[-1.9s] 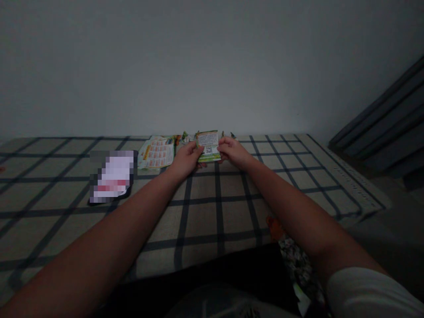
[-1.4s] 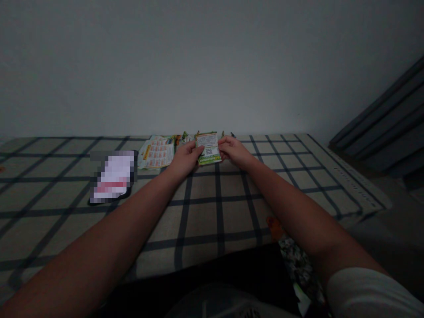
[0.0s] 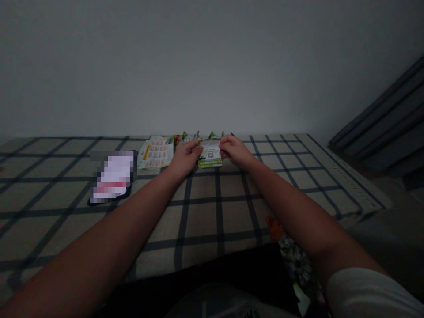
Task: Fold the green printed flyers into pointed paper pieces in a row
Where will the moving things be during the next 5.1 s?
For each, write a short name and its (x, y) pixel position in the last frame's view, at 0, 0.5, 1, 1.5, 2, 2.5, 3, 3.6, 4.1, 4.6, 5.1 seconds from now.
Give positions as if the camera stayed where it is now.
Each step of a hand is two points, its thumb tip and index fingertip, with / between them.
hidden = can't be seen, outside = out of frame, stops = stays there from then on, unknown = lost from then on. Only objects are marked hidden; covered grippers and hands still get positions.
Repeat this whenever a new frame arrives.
green and white printed flyer: (210, 154) (209, 156) (211, 155) (206, 147) (206, 144) (208, 145) (212, 147) (214, 147) (215, 147) (214, 150) (215, 151)
left hand: (204, 148)/(205, 150) (204, 147)/(206, 144) (206, 150)/(207, 149) (199, 145)/(199, 144) (201, 143)/(203, 143) (208, 145)/(204, 148) (211, 150)/(210, 151) (215, 155)/(214, 154) (213, 154)/(213, 154) (210, 155)/(210, 160) (215, 158)/(214, 161)

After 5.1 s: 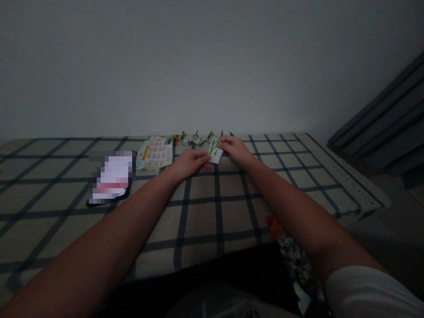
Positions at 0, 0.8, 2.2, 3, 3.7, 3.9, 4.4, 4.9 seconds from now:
left hand: (215, 158)/(213, 161) (213, 152)/(210, 159) (207, 147)/(205, 154) (208, 144)/(207, 148) (209, 149)/(204, 155) (212, 151)/(206, 157) (212, 152)/(205, 157) (210, 153)/(207, 152)

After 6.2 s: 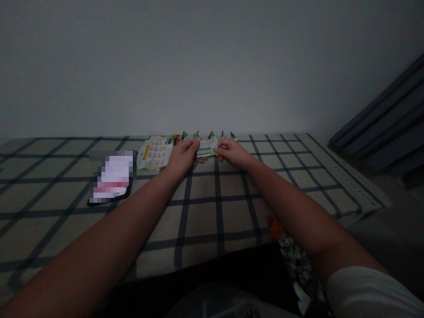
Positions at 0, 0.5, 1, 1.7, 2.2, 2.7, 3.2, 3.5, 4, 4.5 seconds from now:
left hand: (203, 140)/(204, 145) (207, 144)/(207, 150) (203, 141)/(204, 147) (201, 141)/(203, 146) (206, 147)/(208, 148) (208, 146)/(208, 148) (213, 149)/(212, 149) (211, 149)/(211, 152) (209, 147)/(208, 145) (209, 146)/(207, 145)
right hand: (211, 151)/(217, 152) (212, 145)/(218, 150) (210, 148)/(214, 153) (213, 148)/(212, 145) (206, 162)/(213, 151) (208, 156)/(210, 153) (210, 147)/(214, 150) (210, 149)/(212, 144) stops

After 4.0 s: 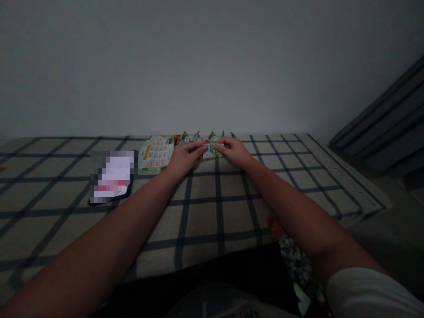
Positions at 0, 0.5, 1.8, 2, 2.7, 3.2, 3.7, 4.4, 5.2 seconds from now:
left hand: (209, 147)/(208, 146) (209, 146)/(207, 145) (209, 149)/(207, 151) (210, 150)/(207, 152) (209, 150)/(206, 152) (211, 155)/(209, 157) (208, 149)/(205, 152) (211, 152)/(206, 157) (212, 153)/(205, 159)

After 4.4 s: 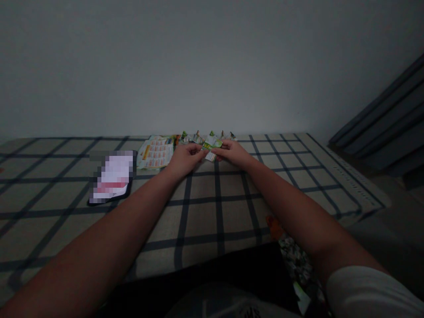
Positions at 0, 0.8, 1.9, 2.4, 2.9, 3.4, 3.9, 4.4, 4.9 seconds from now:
left hand: (210, 152)/(206, 157) (212, 153)/(204, 159) (213, 150)/(210, 153) (213, 150)/(210, 154) (211, 153)/(205, 156) (208, 150)/(208, 145) (208, 149)/(210, 147) (208, 146)/(206, 152) (206, 146)/(208, 142)
right hand: (210, 151)/(212, 151) (211, 150)/(217, 155) (214, 142)/(218, 146) (216, 143)/(219, 146) (212, 148)/(217, 152) (213, 148)/(215, 149) (213, 141)/(215, 149) (210, 148)/(212, 149) (214, 146)/(210, 140)

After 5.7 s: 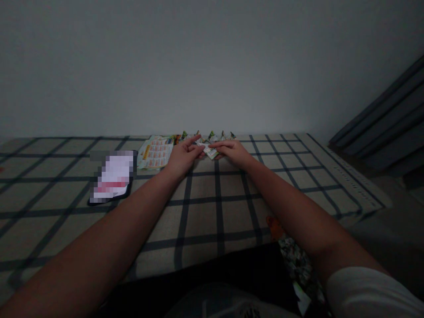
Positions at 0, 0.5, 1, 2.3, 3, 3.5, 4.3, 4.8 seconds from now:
left hand: (207, 148)/(202, 136) (210, 152)/(207, 137) (212, 150)/(210, 152) (211, 151)/(209, 153) unknown
right hand: (213, 148)/(209, 148) (210, 152)/(209, 153) (211, 157)/(211, 154) (211, 146)/(213, 146) (210, 146)/(213, 147) (211, 145)/(214, 149) (212, 142)/(214, 147) (213, 148)/(219, 150)

